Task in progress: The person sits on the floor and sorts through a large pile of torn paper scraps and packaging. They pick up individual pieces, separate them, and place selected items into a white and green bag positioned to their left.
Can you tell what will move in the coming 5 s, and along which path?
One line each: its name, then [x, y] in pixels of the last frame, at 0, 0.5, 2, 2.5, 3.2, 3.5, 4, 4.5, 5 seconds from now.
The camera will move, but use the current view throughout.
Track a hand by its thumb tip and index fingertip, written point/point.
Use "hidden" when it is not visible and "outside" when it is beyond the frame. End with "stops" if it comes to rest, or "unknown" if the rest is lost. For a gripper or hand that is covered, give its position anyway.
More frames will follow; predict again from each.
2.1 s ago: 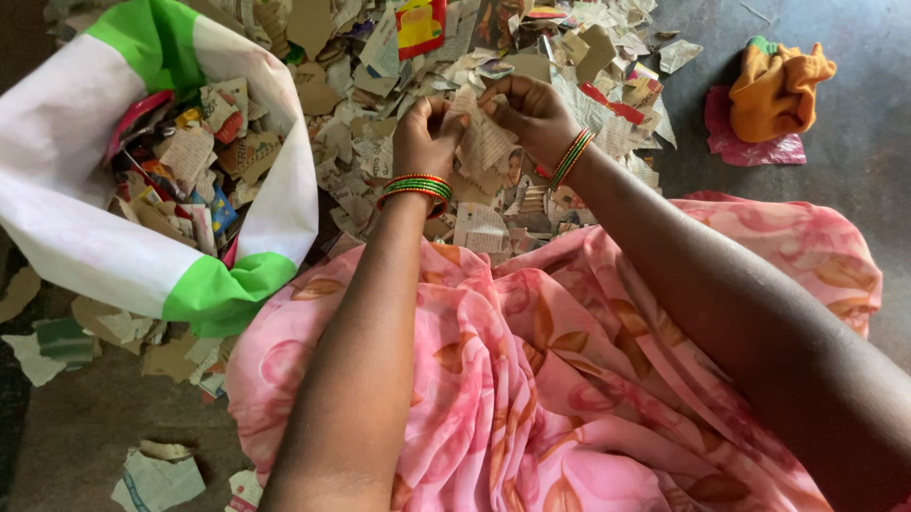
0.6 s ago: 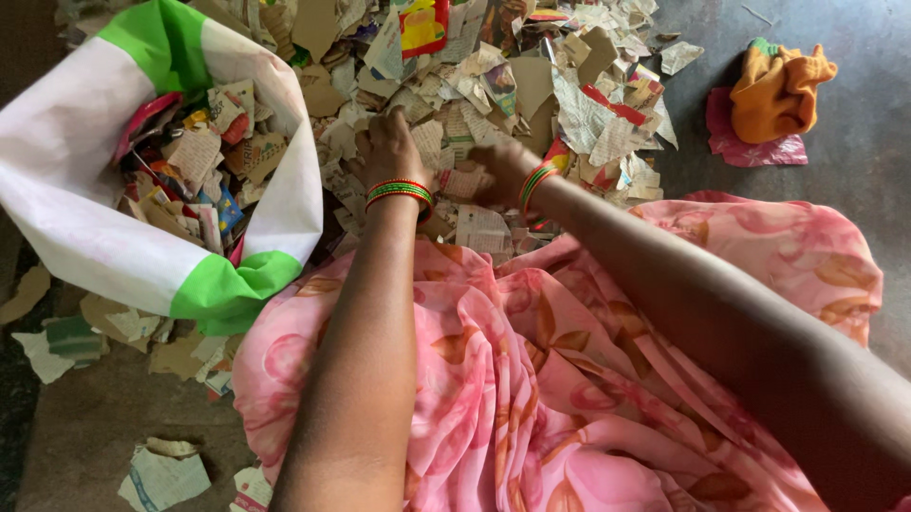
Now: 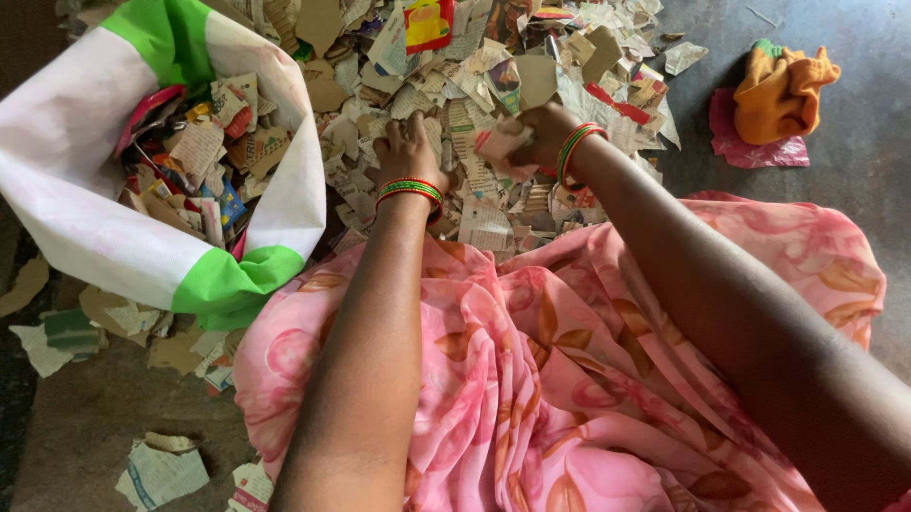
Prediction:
newspaper scrap with red edge: [501, 148] [524, 120] [541, 88] [409, 62] [308, 109] [268, 127] [205, 157] stops
beige paper scrap: hidden hidden [440, 125] [246, 136] hidden hidden hidden hidden hidden
left hand: [451, 183]/[415, 115] [443, 163]/[396, 115] [407, 118]/[413, 96] [196, 111]/[155, 86] [86, 140]/outside [82, 136]/outside [255, 78]/[180, 29] [467, 172]/[468, 151] [494, 178]/[475, 150]
right hand: [514, 163]/[521, 132] [533, 130]/[547, 95] [529, 102]/[535, 97] [406, 85]/[409, 81] [219, 184]/[221, 148] [220, 170]/[216, 122] [432, 129]/[421, 109] [534, 147]/[534, 141] [512, 168]/[512, 153]

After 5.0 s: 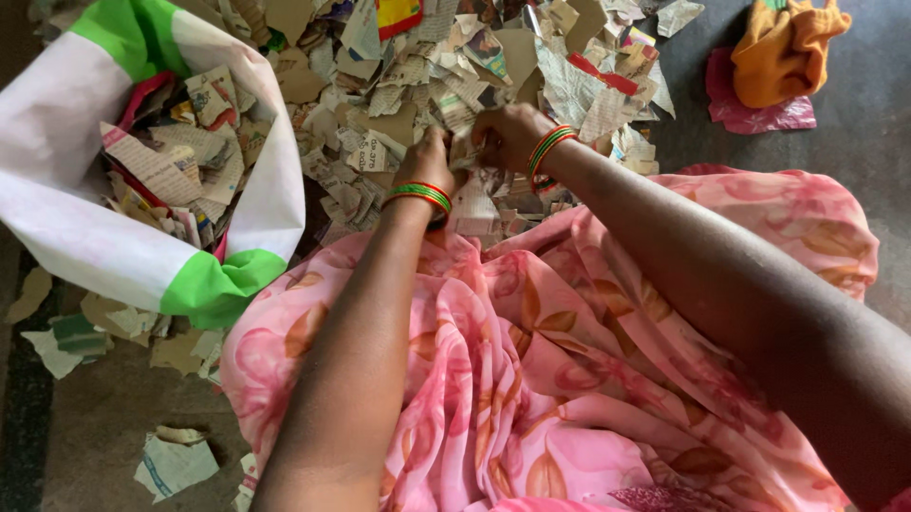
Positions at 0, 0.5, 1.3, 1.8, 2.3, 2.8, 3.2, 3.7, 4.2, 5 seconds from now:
bunch of small newspaper scraps: [463, 149] [428, 157] [439, 144] [460, 113] [456, 107] [476, 93] [479, 83] [494, 78] [485, 81] [485, 78]
crumpled newspaper scrap: hidden hidden hidden hidden hidden hidden hidden [450, 80] [415, 108] [432, 132]
left hand: [464, 168]/[442, 140] [428, 147]/[421, 126] [434, 128]/[431, 104] [456, 132]/[460, 128] [459, 118]/[451, 103] [456, 180]/[454, 163] [450, 151]/[453, 146] [458, 130]/[452, 104] [417, 142]/[428, 136] [433, 136]/[428, 117]
right hand: [482, 157]/[481, 141] [485, 103]/[484, 96] [477, 134]/[478, 131] [482, 110]/[483, 111] [481, 114]/[494, 101] [491, 93]/[493, 86] [494, 87]/[495, 76] [505, 82]/[506, 72] [500, 84]/[501, 67] [500, 80]/[501, 66]

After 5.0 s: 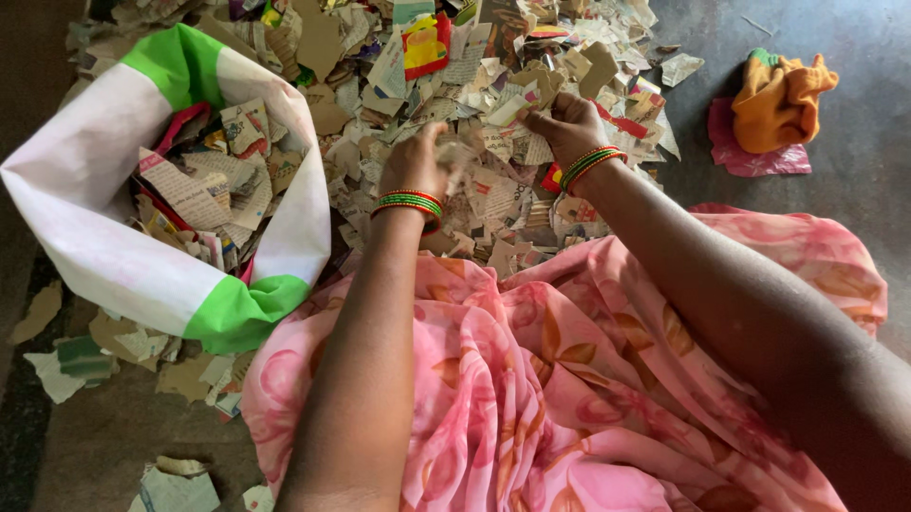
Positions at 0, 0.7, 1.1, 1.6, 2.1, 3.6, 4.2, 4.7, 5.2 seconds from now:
bunch of small newspaper scraps: [508, 112] [511, 114] [511, 110] [513, 111] [522, 109] [262, 134] hidden hidden hidden
crumpled newspaper scrap: [455, 159] hidden hidden [484, 162] [471, 162] [122, 117] hidden hidden hidden
left hand: [457, 163]/[452, 145] [478, 192]/[485, 181] [485, 187]/[488, 178] [464, 177]/[469, 174] [461, 164]/[461, 148] [107, 114]/[78, 107] [104, 123]/[91, 133] unknown
right hand: [523, 114]/[523, 102] [526, 115]/[526, 101] [525, 115]/[526, 102] [526, 117]/[526, 100] [533, 113]/[538, 102] [276, 129]/[272, 105] [257, 151]/[268, 134] [272, 159]/[277, 136] [410, 152]/[405, 118]

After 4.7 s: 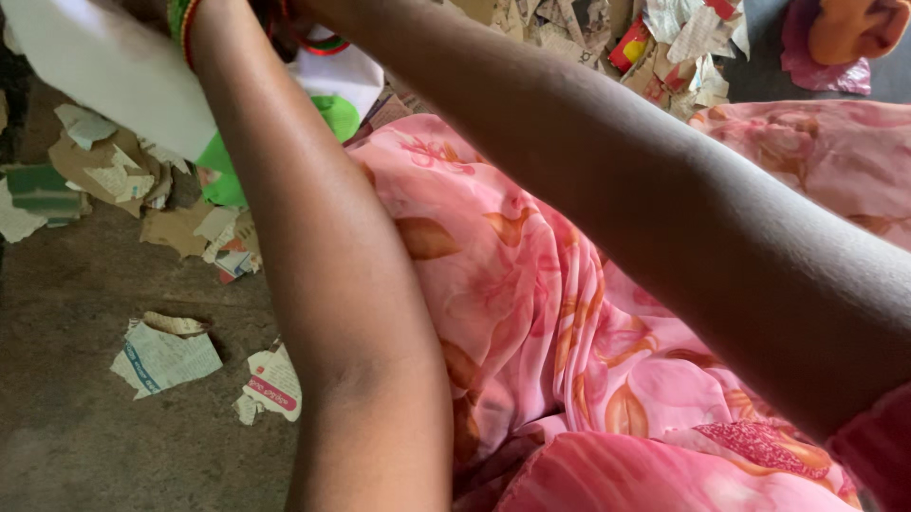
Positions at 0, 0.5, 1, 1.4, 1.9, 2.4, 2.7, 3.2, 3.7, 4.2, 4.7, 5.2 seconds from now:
brown cardboard piece: hidden hidden hidden hidden hidden [567, 55] [577, 65] [578, 49] [553, 66] [546, 46] [540, 45] [582, 19]
newspaper scrap with photo: hidden hidden hidden hidden hidden hidden hidden hidden hidden [520, 91] [539, 88] [551, 54]
right hand: [322, 30]/[328, 5] [489, 41]/outside [599, 68]/[594, 58] [574, 98]/[568, 84] [576, 97]/[571, 82] [581, 81]/[570, 72] [591, 61]/[598, 48] [613, 35]/[619, 13] [601, 44]/[601, 26] [602, 51]/[611, 17] [585, 56]/[577, 34] [611, 24]/[613, 9]

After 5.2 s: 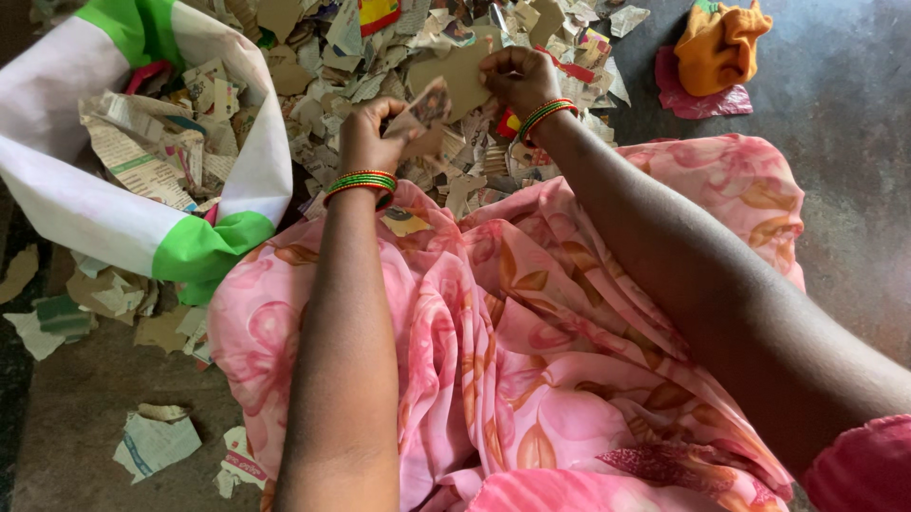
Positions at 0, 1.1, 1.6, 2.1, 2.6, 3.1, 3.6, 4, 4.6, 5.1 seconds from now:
brown cardboard piece: [453, 74] [445, 108] [440, 111] [446, 111] [454, 137] [462, 123] [202, 61] [169, 115] [158, 161] [158, 161]
newspaper scrap with photo: [421, 111] [405, 111] [403, 112] [408, 114] [416, 116] [380, 105] [39, 118] hidden hidden hidden
paper scrap with red logo: hidden hidden hidden [505, 121] [474, 106] [492, 97] [286, 49] [258, 92] [218, 155] [218, 155]
left hand: [417, 131]/[410, 113] [406, 135]/[395, 121] [405, 136]/[392, 123] [408, 139]/[394, 127] [417, 140]/[409, 122] [371, 121]/[365, 102] [66, 117]/outside [83, 124]/outside [345, 68]/[311, 39] [463, 132]/[455, 110]
right hand: [478, 73]/[479, 60] [511, 101]/[501, 97] [518, 150]/[513, 137] [513, 98]/[514, 89] [489, 103]/[479, 79] [513, 101]/[514, 95] [328, 44]/[325, 38] [201, 146]/[209, 92] [486, 72]/[475, 65] [597, 68]/[597, 53]

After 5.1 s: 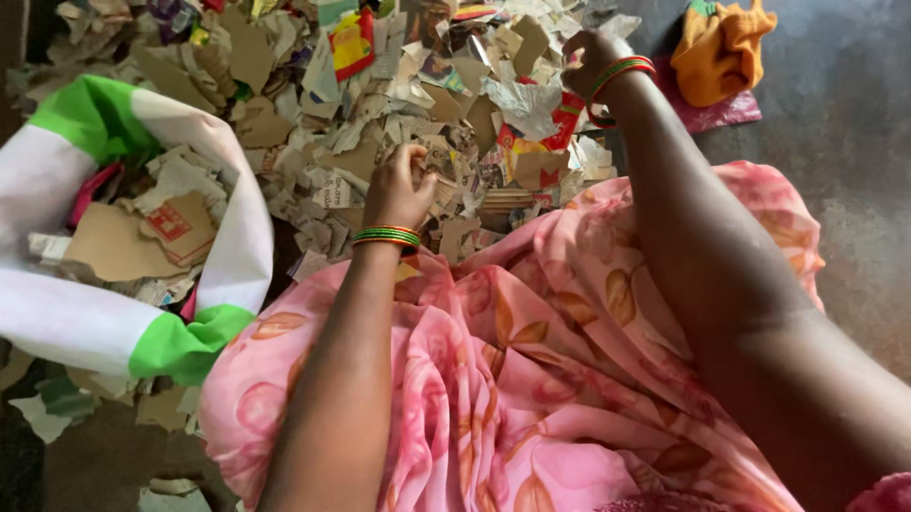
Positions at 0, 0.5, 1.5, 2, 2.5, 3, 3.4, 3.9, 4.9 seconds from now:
red Amrut wrapper: [548, 125] [548, 125] [441, 170] [439, 156] [391, 167] [170, 212] outside [34, 248] [76, 248]
white torn paper piece: [525, 105] [464, 123] [446, 90] hidden hidden hidden hidden hidden hidden
red and yellow torn wrapper: [352, 44] [352, 44] [352, 44] [352, 44] [352, 44] [352, 44] [352, 44] [352, 44] [373, 77]
left hand: [433, 172]/[421, 152] [442, 167]/[413, 133] [449, 168]/[439, 154] [431, 150]/[411, 145] [392, 158]/[381, 137] [188, 194]/[119, 177] outside outside [325, 138]/[315, 123]
right hand: [570, 76]/[569, 59] [478, 110]/[465, 96] [497, 65]/[493, 53] [465, 97]/[457, 80] [452, 121]/[442, 110] [280, 183]/[263, 144] [128, 251]/[91, 209] [130, 271]/[107, 218] [397, 107]/[389, 89]

